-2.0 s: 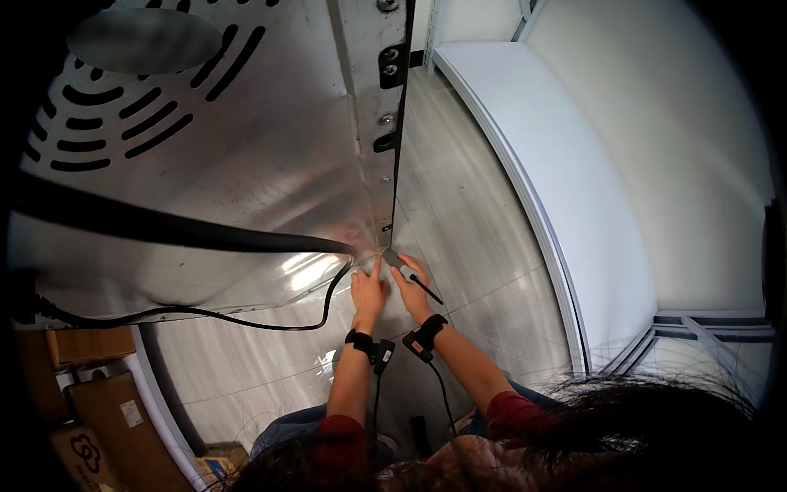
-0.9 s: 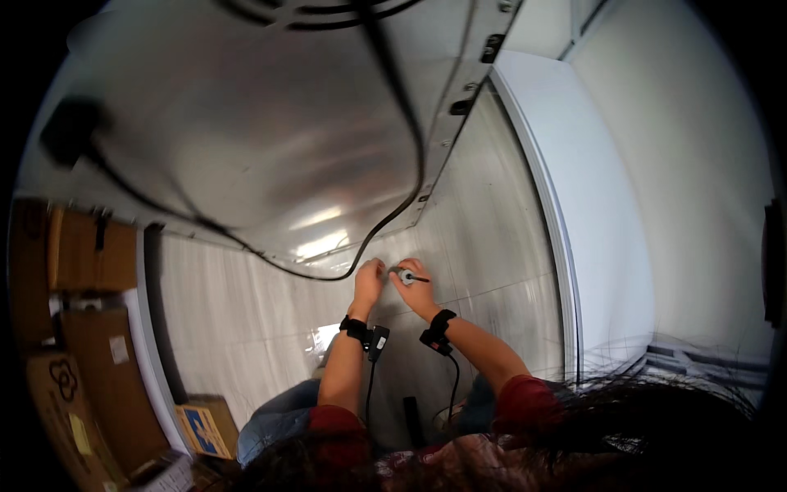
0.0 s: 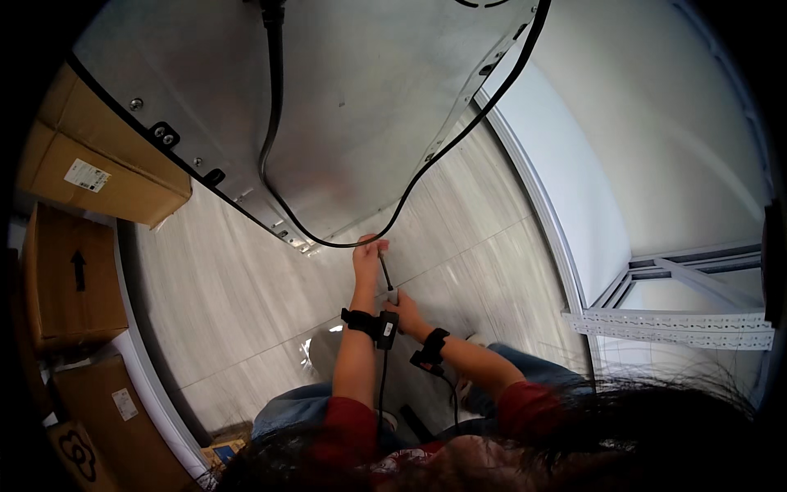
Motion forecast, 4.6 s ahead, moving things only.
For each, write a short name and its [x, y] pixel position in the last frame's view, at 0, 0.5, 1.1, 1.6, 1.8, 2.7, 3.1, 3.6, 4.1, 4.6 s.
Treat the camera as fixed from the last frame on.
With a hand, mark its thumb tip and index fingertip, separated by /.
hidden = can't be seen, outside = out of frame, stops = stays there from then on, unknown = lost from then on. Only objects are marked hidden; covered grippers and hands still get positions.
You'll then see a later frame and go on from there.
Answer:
gray-handled screwdriver: [392, 293] [385, 292] [386, 291] [384, 290] [384, 290] [375, 295] [365, 297] [348, 287] [344, 282] [342, 283]
left hand: [374, 242]/[378, 236] [360, 248]/[361, 236] [354, 249]/[356, 239] [348, 250]/[349, 241] [349, 249]/[349, 240] [333, 261]/[332, 250] [330, 267]/[323, 257] [339, 275]/[343, 274] [338, 277]/[332, 270] [339, 280]/[331, 271]
right hand: [384, 302]/[391, 299] [379, 299]/[383, 292] [378, 298]/[384, 291] [380, 299]/[385, 292] [380, 298]/[385, 291] [375, 304]/[381, 295] [365, 306]/[370, 297] [348, 298]/[354, 292] [340, 291]/[343, 285] [339, 292]/[340, 282]

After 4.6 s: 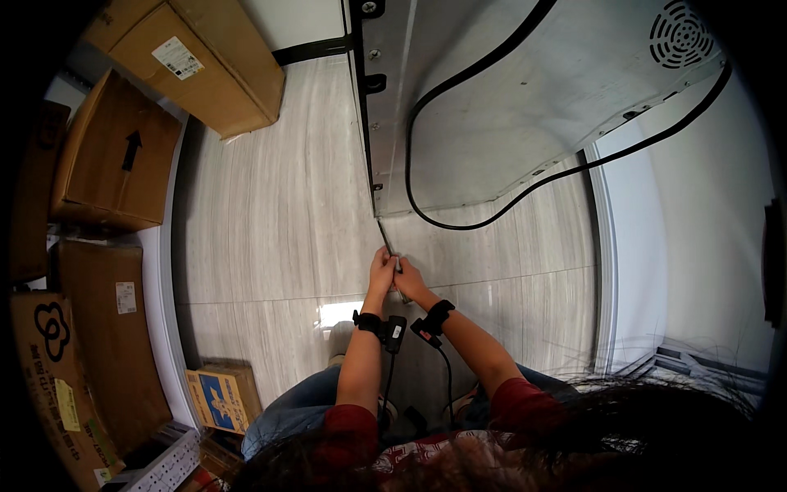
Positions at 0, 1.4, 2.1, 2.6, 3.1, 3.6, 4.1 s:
left hand: [394, 257]/[388, 245] [392, 252]/[392, 255] [397, 254]/[399, 259] [396, 252]/[403, 257] [396, 251]/[400, 256] [397, 254]/[402, 258] [395, 252]/[397, 253]
right hand: [390, 268]/[393, 259] [396, 283]/[407, 280] [399, 274]/[405, 273] [406, 266]/[407, 270] [403, 271]/[412, 273] stops

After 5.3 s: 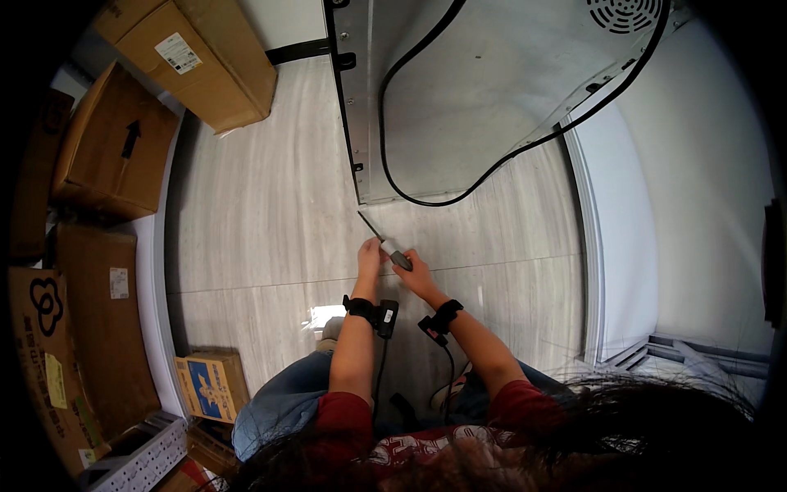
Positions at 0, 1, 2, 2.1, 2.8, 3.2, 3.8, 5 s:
gray-handled screwdriver: [390, 248] [407, 264] [397, 249] [394, 249] stops
left hand: [375, 238]/[381, 239] [362, 230]/[361, 227] [382, 241]/[385, 240] [384, 242]/[386, 241] [384, 248]/[382, 242] [383, 248]/[381, 241] [383, 245]/[381, 240] [391, 243]/[389, 249]

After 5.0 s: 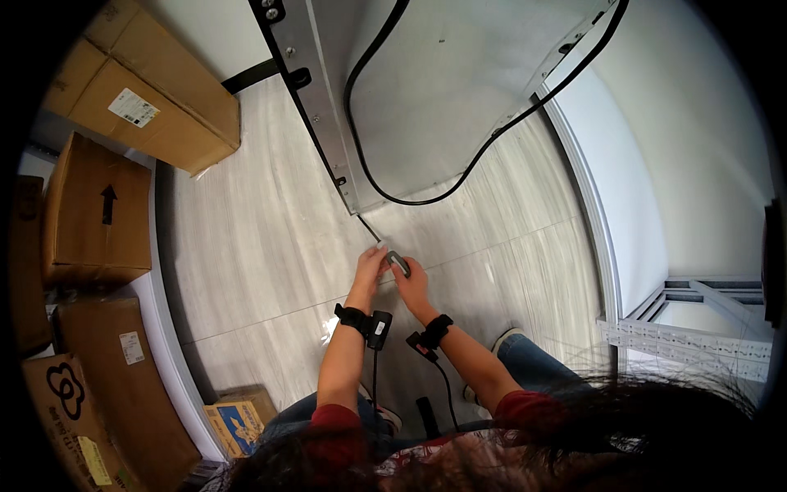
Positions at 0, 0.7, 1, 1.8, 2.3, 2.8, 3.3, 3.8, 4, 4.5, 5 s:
left hand: [386, 248]/[386, 254] [382, 255]/[384, 260] [386, 255]/[387, 263] [383, 251]/[384, 260] [383, 256]/[385, 261] [381, 253]/[381, 253] [357, 238]/[341, 213] [366, 239]/[347, 215] stops
right hand: [393, 266]/[402, 257] [388, 274]/[399, 264] [389, 272]/[395, 270] [390, 263]/[392, 263] [386, 266]/[386, 270] [384, 269]/[395, 264] [391, 275]/[401, 259] [389, 269]/[395, 270] stops

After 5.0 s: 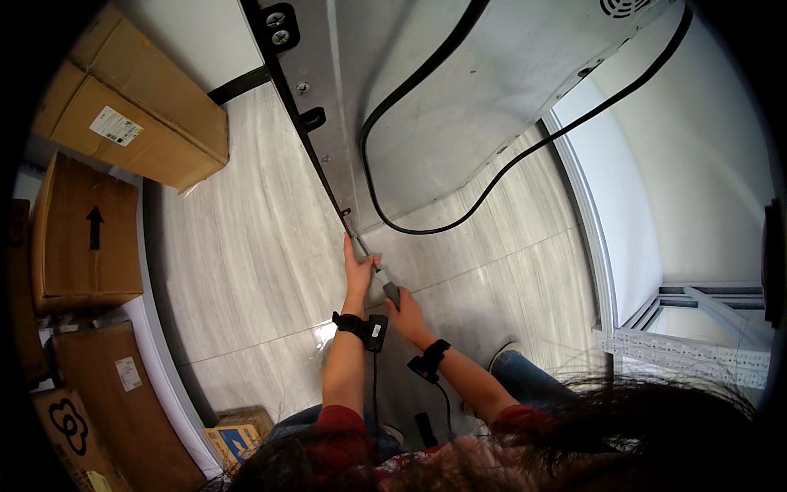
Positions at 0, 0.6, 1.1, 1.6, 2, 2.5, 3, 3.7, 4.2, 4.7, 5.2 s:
right hand: [386, 299]/[397, 290] [387, 298]/[399, 292] [386, 299]/[399, 286] [389, 294]/[403, 282] [389, 291]/[395, 291] [388, 289]/[396, 292] [388, 288]/[401, 286] [386, 295]/[398, 292] [386, 298]/[402, 284] [389, 293]/[398, 295] [391, 283]/[393, 292]

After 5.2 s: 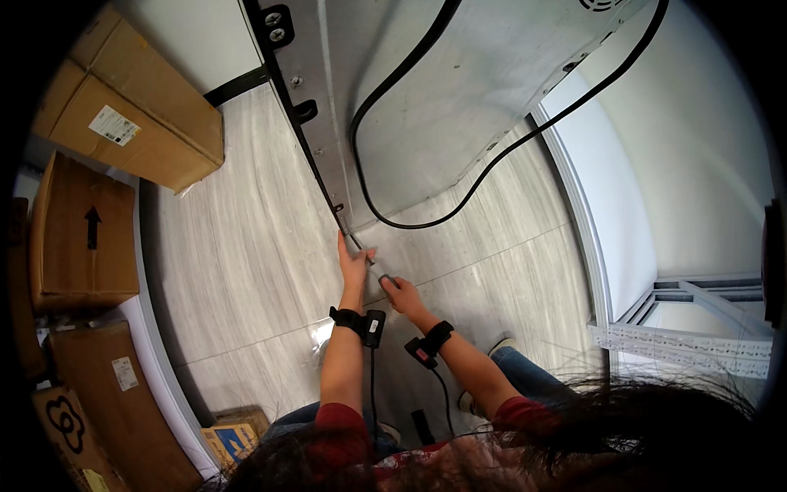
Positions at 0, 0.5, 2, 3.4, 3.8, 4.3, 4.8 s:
right hand: [384, 280]/[386, 289] [376, 291]/[387, 283] [376, 292]/[392, 286] [382, 279]/[385, 290] [380, 284]/[395, 287] [376, 294]/[392, 284] [383, 273]/[380, 295]

